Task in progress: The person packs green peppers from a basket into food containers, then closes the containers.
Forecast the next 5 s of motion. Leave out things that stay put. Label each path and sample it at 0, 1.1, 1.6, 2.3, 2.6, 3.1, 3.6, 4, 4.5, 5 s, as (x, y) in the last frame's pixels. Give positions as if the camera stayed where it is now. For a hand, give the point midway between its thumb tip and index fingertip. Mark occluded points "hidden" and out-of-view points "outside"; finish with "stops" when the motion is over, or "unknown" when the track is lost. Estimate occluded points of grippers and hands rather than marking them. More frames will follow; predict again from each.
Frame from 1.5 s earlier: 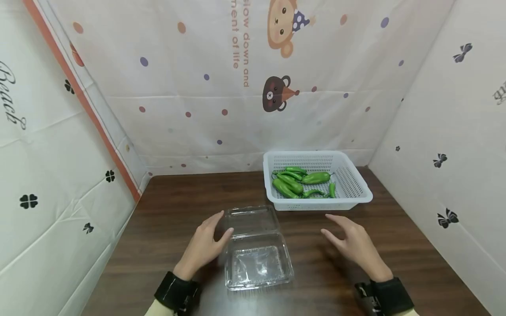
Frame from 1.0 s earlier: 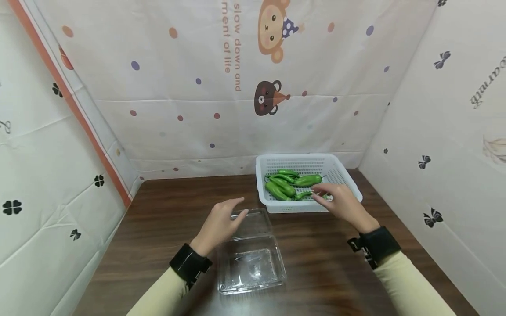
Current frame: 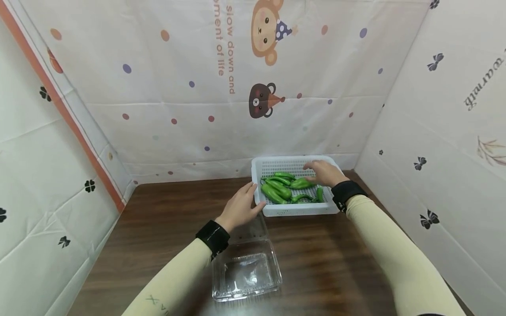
large green pepper: (301, 183) (301, 183) (301, 183) (299, 182) (299, 183) (299, 184) (301, 180) (304, 175) (298, 172) (287, 177)
right hand: (306, 175) (305, 180) (308, 183) (307, 184) (307, 185) (308, 187) (311, 183) (312, 178) (305, 175) (291, 181)

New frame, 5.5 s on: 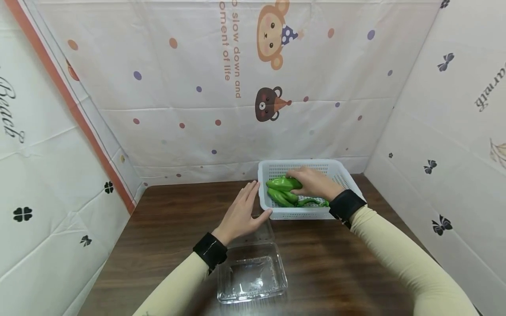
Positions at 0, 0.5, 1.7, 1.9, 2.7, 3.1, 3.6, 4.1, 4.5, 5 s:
large green pepper: (285, 183) (281, 188) (266, 205) (263, 209) (252, 227) (249, 236) (247, 248) (246, 256) (245, 259) (244, 262)
left hand: (265, 198) (260, 204) (245, 216) (243, 218) (234, 233) (233, 241) (233, 250) (235, 260) (235, 263) (235, 267)
right hand: (290, 188) (286, 193) (273, 208) (269, 212) (259, 230) (256, 241) (254, 252) (251, 261) (250, 263) (250, 265)

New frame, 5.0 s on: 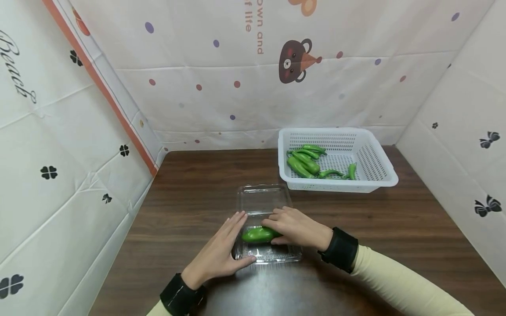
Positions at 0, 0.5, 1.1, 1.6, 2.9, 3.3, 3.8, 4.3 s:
right hand: (268, 238) (267, 241) (267, 241) (267, 241) (270, 221) (281, 196) (295, 170) (307, 154)

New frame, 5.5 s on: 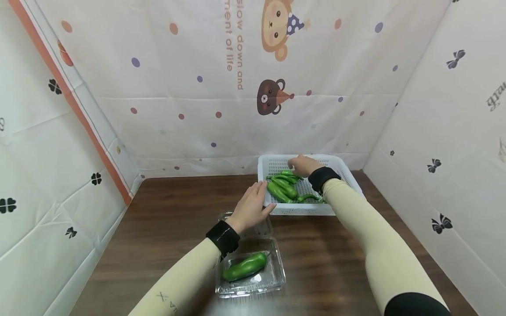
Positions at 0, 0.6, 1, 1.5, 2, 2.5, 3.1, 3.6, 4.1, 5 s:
pair of small green peppers: (289, 174) (289, 174) (289, 174) (289, 174) (288, 177) (289, 178) (289, 178) (291, 173) (291, 171) (288, 186)
right hand: (293, 172) (290, 171) (288, 173) (292, 177) (296, 182) (297, 184) (297, 182) (296, 179) (294, 177) (286, 192)

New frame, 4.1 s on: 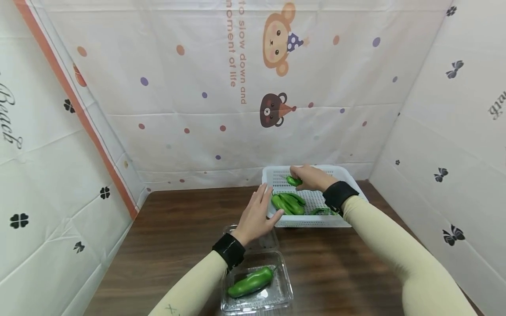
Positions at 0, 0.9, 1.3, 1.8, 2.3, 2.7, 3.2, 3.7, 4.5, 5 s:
pair of small green peppers: (294, 181) (289, 195) (283, 201) (278, 210) (275, 220) (272, 228) (269, 238) (266, 247) (257, 265) (253, 275)
left hand: (278, 200) (274, 203) (271, 210) (267, 217) (259, 229) (257, 237) (253, 246) (247, 256) (240, 267) (238, 272)
right hand: (298, 187) (290, 202) (285, 208) (280, 216) (277, 227) (274, 235) (272, 245) (269, 255) (261, 273) (258, 282)

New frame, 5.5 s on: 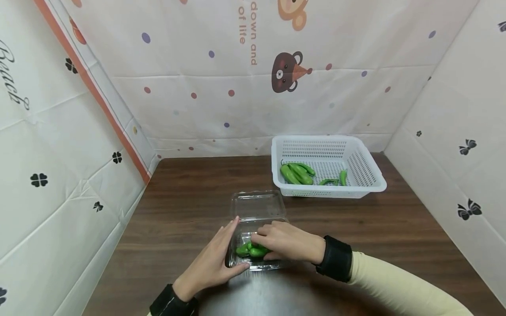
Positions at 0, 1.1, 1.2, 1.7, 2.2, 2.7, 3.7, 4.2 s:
pair of small green peppers: (258, 250) (256, 255) (256, 256) (257, 257) (260, 256) (262, 257) (261, 258) (269, 256)
right hand: (261, 257) (259, 259) (259, 259) (259, 259) (262, 257) (268, 258) (265, 257) (266, 235)

